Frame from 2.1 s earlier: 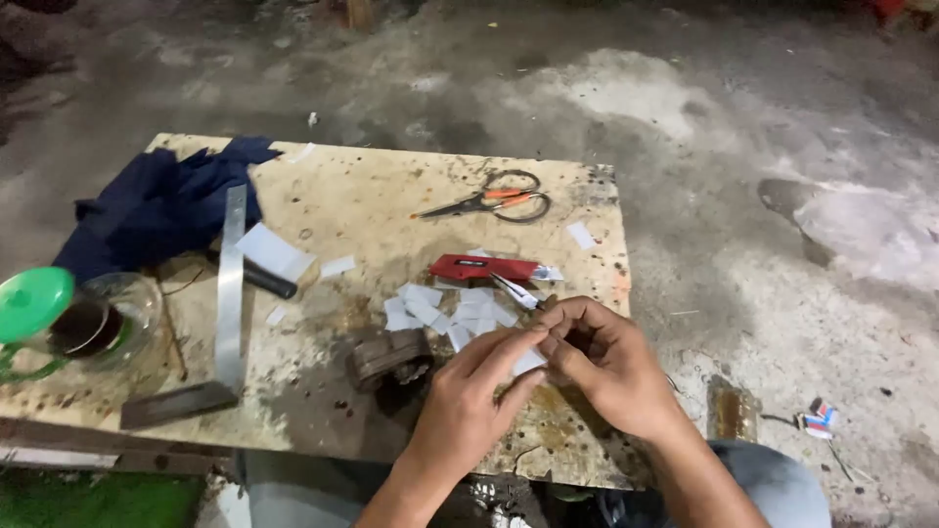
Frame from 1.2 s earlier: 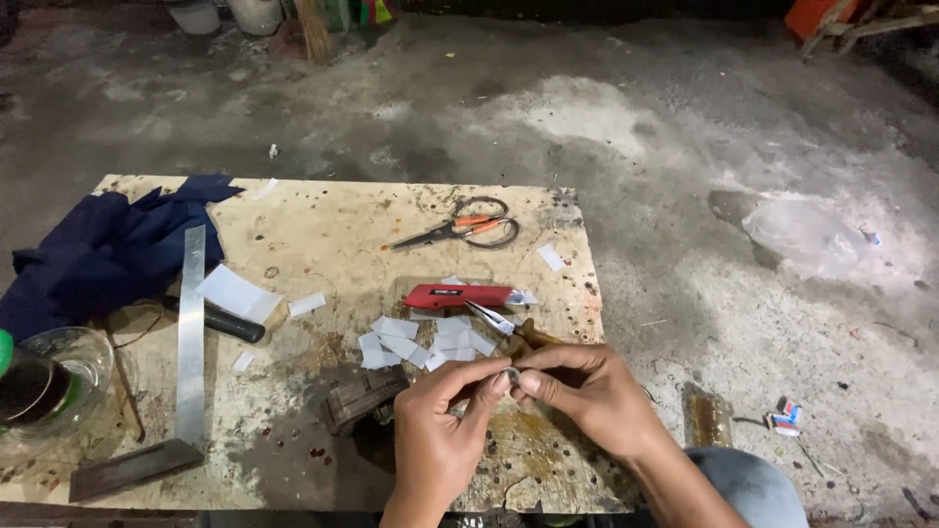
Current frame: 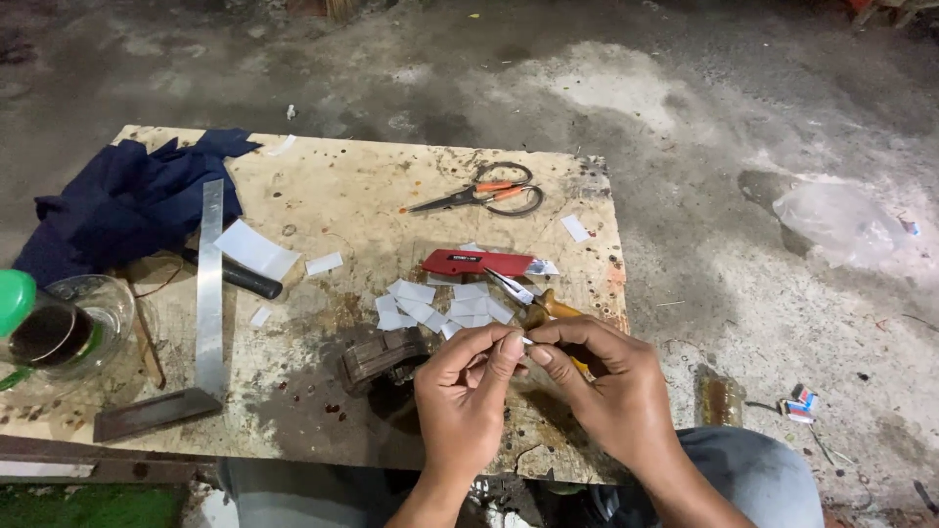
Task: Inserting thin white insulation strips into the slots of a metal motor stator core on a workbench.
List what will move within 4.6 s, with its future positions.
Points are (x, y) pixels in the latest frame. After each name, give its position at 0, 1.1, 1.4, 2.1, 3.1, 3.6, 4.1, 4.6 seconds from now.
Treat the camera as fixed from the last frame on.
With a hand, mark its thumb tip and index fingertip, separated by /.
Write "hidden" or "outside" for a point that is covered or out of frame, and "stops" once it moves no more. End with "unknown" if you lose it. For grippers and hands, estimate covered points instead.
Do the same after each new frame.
yellow-handled needle-nose pliers: (540, 304) (540, 304) (540, 304) (593, 325) (560, 373) (589, 363) (613, 357) (605, 363)
white insulation strip: (525, 342) (526, 354) (525, 361) (514, 336) (487, 338) (506, 334) (545, 364) (537, 353)
left hand: (517, 346)/(520, 329) (522, 350)/(534, 353) (516, 351)/(529, 344) (512, 348)/(514, 323) (502, 349)/(500, 330) (516, 357)/(488, 325) (538, 366)/(539, 347) (532, 364)/(529, 341)
right hand: (534, 357)/(534, 336) (527, 364)/(527, 352) (540, 364)/(529, 361) (560, 371)/(561, 304) (552, 383)/(537, 336) (551, 365)/(559, 326) (560, 362)/(549, 365) (545, 354)/(550, 371)

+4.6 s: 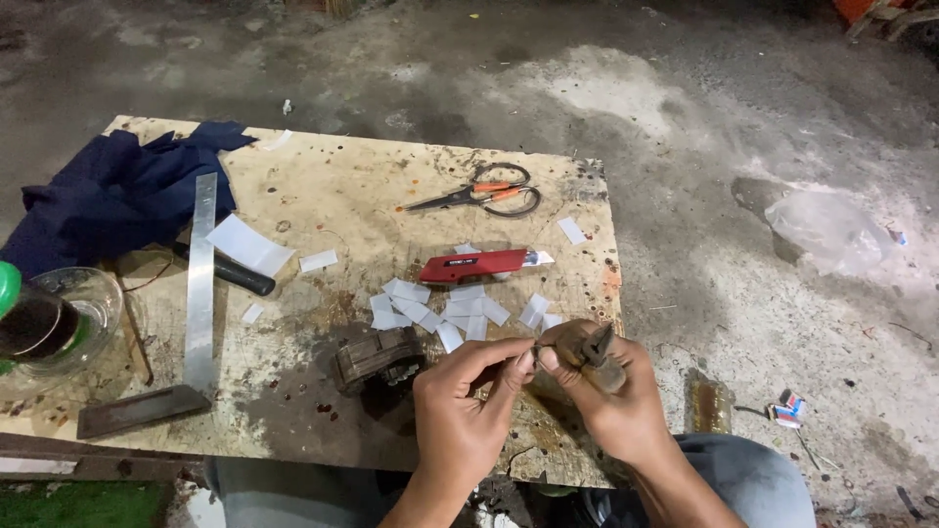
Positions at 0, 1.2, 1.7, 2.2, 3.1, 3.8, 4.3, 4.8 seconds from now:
yellow-handled needle-nose pliers: (602, 367) (593, 381) (588, 394) (578, 372) (555, 386) (565, 347) (526, 318) (526, 318)
white insulation strip: (534, 355) (535, 351) (539, 360) (522, 341) (507, 347) (494, 338) (522, 339) (533, 349)
left hand: (529, 366)/(526, 342) (529, 356)/(535, 344) (532, 367)/(532, 362) (515, 355)/(518, 326) (509, 362)/(503, 331) (484, 351)/(486, 324) (511, 346)/(521, 326) (531, 361)/(533, 330)
right hand: (542, 356)/(547, 373) (542, 369)/(548, 359) (548, 370)/(549, 373) (534, 383)/(519, 327) (545, 404)/(509, 338) (534, 361)/(551, 295) (546, 359)/(523, 345) (544, 350)/(541, 339)

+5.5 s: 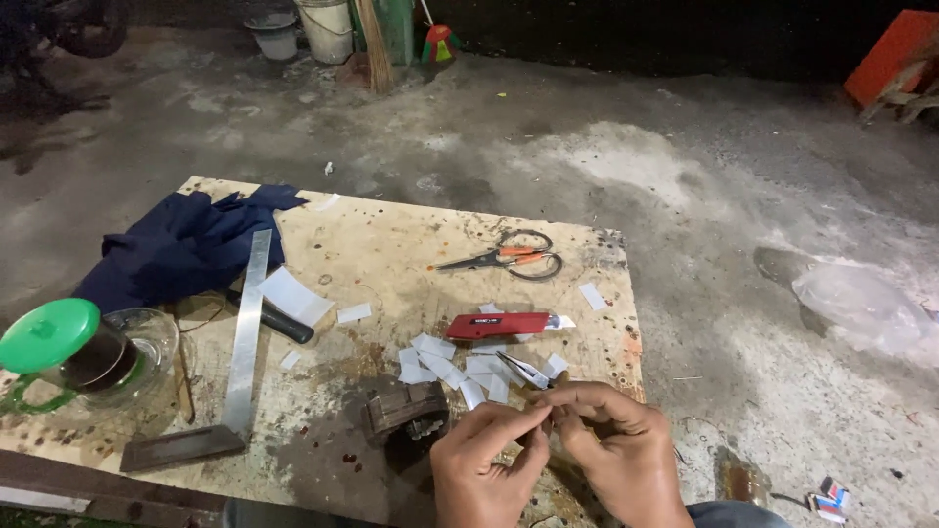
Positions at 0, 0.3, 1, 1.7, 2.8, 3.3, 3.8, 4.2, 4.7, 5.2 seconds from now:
metal motor stator core: (406, 412) (406, 412) (406, 412) (406, 412) (406, 412) (406, 412) (406, 412) (437, 381) (428, 380) (453, 411)
white insulation strip: (552, 415) (527, 398) (546, 400) (552, 419) (539, 419) (550, 433) (547, 410) (495, 436) (493, 423) (477, 444)
left hand: (542, 426)/(546, 403) (526, 409)/(519, 374) (542, 414)/(533, 386) (544, 432)/(549, 408) (537, 435)/(534, 403) (541, 442)/(539, 413) (411, 412)/(345, 343) (461, 379)/(437, 352) (434, 375)/(427, 341) (464, 415)/(474, 380)
right hand: (563, 412)/(546, 398) (550, 421)/(544, 380) (559, 414)/(560, 380) (564, 417)/(554, 404) (544, 445)/(531, 424) (550, 456)/(546, 412) (552, 432)/(552, 409) (511, 439)/(504, 432) (510, 432)/(505, 424) (490, 449)/(485, 444)

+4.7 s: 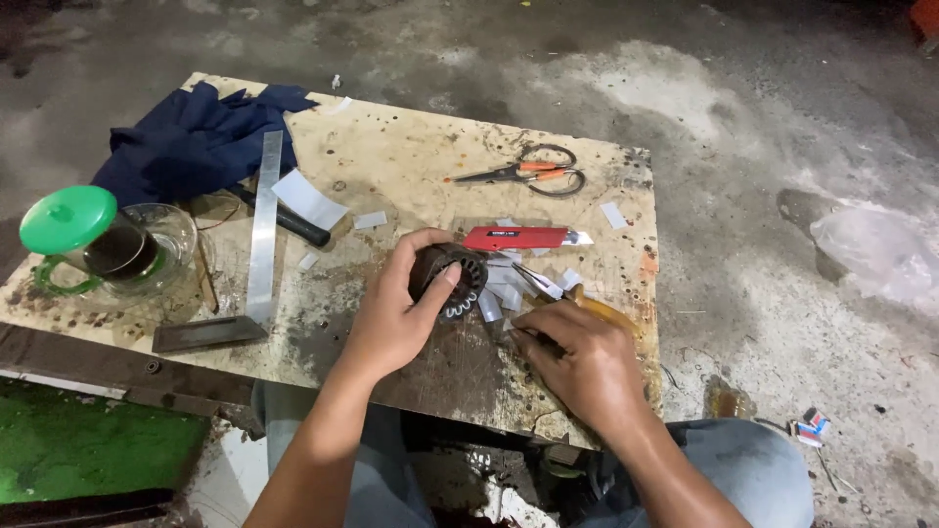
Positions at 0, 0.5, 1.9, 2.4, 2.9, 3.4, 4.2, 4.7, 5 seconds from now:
metal motor stator core: (448, 279) (472, 307) (479, 304) (477, 303) (470, 302) (475, 312) (473, 329) stops
white insulation strip: (509, 324) (494, 340) hidden hidden hidden hidden hidden hidden hidden
left hand: (454, 272)/(447, 242) (484, 309)/(493, 280) (497, 297)/(493, 275) (496, 296)/(496, 269) (491, 297)/(492, 273) (489, 310)/(501, 285) (442, 326)/(448, 326) (437, 315)/(423, 345) (445, 315)/(431, 339)
right hand: (525, 332)/(520, 325) (506, 346)/(501, 341) (498, 353)/(498, 328) (504, 359)/(498, 344) (488, 348)/(487, 335) (490, 357)/(490, 291) (526, 354)/(489, 285) stops

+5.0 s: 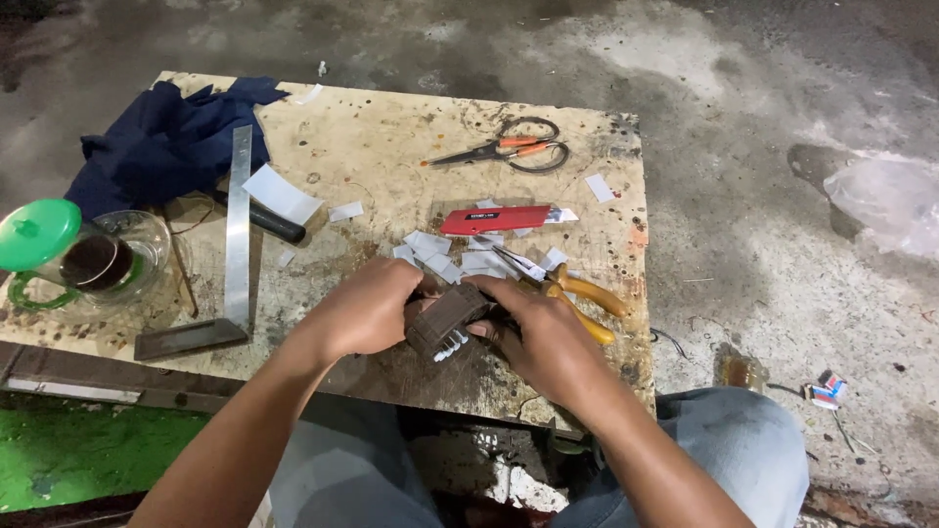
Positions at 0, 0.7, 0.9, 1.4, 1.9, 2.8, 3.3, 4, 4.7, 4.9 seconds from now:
metal motor stator core: (446, 321) (402, 293) stops
white insulation strip: hidden hidden hidden hidden (586, 307) (541, 305) (537, 297) (531, 294) (524, 303) (526, 310)
left hand: (422, 305)/(408, 330) (406, 332)/(384, 318) (407, 309)/(362, 259) (513, 329)/(526, 316) (572, 342)/(587, 305) (531, 305)/(539, 286) (529, 307)/(532, 280) (526, 298)/(526, 285) (517, 294)/(531, 298) (518, 299)/(531, 309)
right hand: (505, 338)/(462, 277) (513, 296)/(500, 283) (470, 354)/(463, 297) (493, 439)/(493, 403) (590, 307)/(591, 296) (556, 313)/(541, 303) (548, 303)/(542, 284) (535, 307)/(538, 288) (530, 313)/(533, 297) (536, 312)/(530, 310)

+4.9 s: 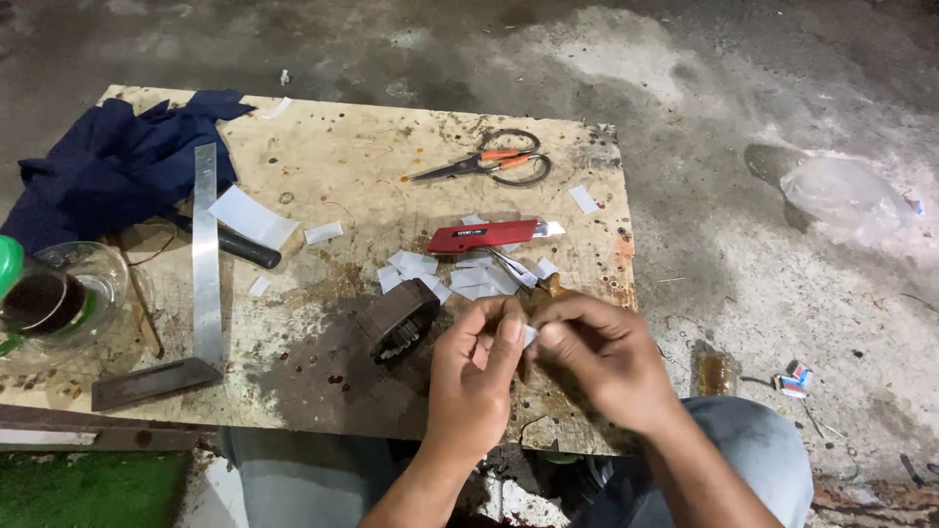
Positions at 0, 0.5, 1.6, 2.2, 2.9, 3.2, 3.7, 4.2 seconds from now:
yellow-handled needle-nose pliers: (544, 287) (562, 293) (561, 343) (609, 321) (610, 328) (609, 332) (594, 350) (600, 342)
white insulation strip: (528, 334) (511, 301) (502, 298) (543, 313) (544, 324) (545, 323) (547, 321) (536, 322)
left hand: (521, 323)/(533, 332) (504, 316)/(507, 289) (498, 315)/(496, 288) (534, 325)/(520, 297) (536, 332)/(536, 313) (536, 333)/(537, 312) (540, 331)/(537, 317) (530, 323)/(534, 311)
right hand: (539, 336)/(531, 332) (563, 323)/(563, 263) (532, 360)/(530, 303) (555, 321)/(551, 322) (551, 335)/(552, 342) (551, 334)/(550, 335) (570, 342)/(559, 326) (543, 343)/(541, 334)

